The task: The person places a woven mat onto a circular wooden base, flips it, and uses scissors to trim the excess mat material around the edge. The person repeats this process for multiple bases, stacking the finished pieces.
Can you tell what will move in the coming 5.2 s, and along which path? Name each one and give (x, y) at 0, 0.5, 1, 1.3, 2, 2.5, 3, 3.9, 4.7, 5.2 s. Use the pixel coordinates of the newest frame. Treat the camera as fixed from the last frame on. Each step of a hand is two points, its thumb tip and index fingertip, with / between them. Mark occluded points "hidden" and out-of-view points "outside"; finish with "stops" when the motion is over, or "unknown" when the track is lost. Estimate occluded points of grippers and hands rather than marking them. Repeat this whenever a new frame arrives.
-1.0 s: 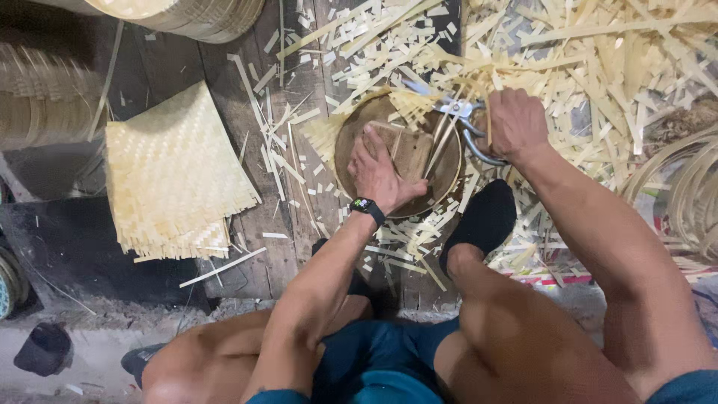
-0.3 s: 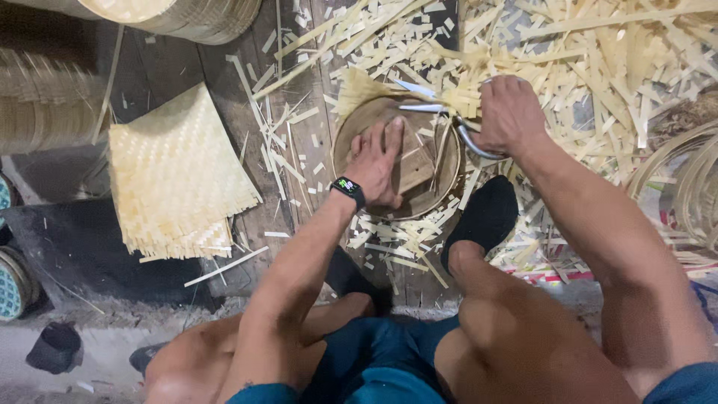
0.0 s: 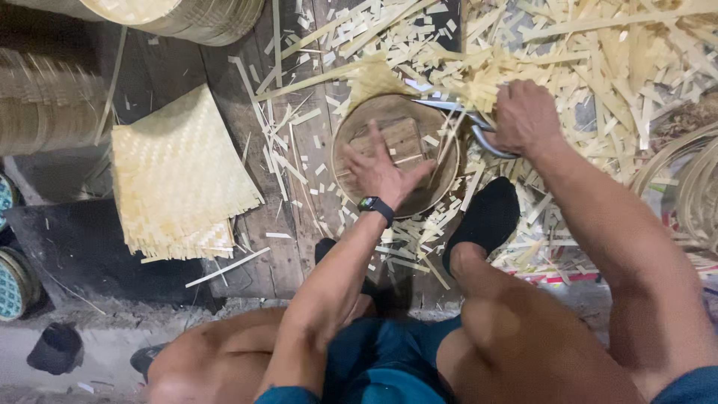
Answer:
metal scissors: (471, 114) (464, 111) (454, 119) (446, 120) (632, 61) (717, 103) stops
round wooden base with block handle: (396, 155) (402, 156) (400, 163) (399, 166) (402, 177) (417, 159) (415, 156) (411, 146) (419, 117) (413, 113)
round woven bamboo tray: (396, 153) (402, 155) (400, 163) (399, 166) (400, 175) (412, 156) (408, 155) (409, 147) (418, 118) (412, 115)
left hand: (434, 164)/(369, 119) (424, 196)/(414, 121) (399, 213)/(433, 149) (385, 215)/(432, 160) (425, 121)/(420, 98) (452, 99)/(445, 91) (450, 97)/(444, 90) (364, 111)/(356, 112) (395, 153)/(398, 155) (404, 163)/(411, 164)
right hand: (478, 124)/(510, 107) (476, 119)/(504, 109) (488, 126)/(510, 107) (477, 131)/(502, 118) (565, 100)/(615, 79) (475, 140)/(485, 133) (470, 140)/(477, 141) (473, 152)/(482, 166) (486, 126)/(491, 129) (474, 144)/(480, 146)

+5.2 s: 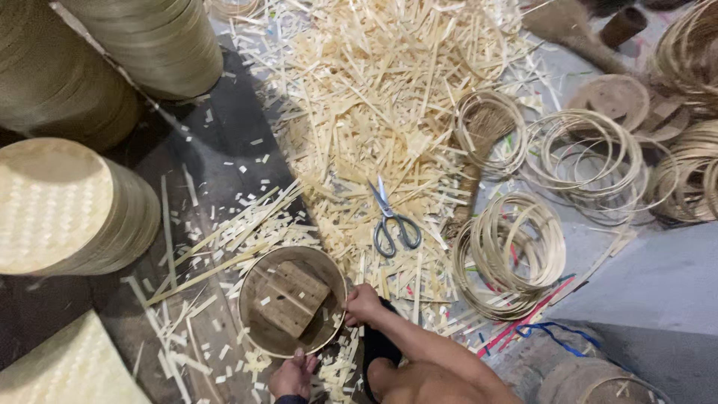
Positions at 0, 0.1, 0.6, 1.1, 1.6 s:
round wooden base with block handle: (292, 301) (294, 300) (295, 276) (307, 282) (325, 291)
round woven bamboo tray: (292, 302) (295, 303) (275, 274) (289, 277) (234, 308)
left hand: (298, 345)/(304, 346) (296, 345)/(299, 345) (269, 309)/(250, 292) (272, 292)/(267, 281) (169, 317)/(180, 325)
right hand: (344, 305)/(349, 305) (339, 305)/(344, 298) (289, 300)/(323, 251) (303, 304)/(312, 268) (345, 298)/(331, 290)

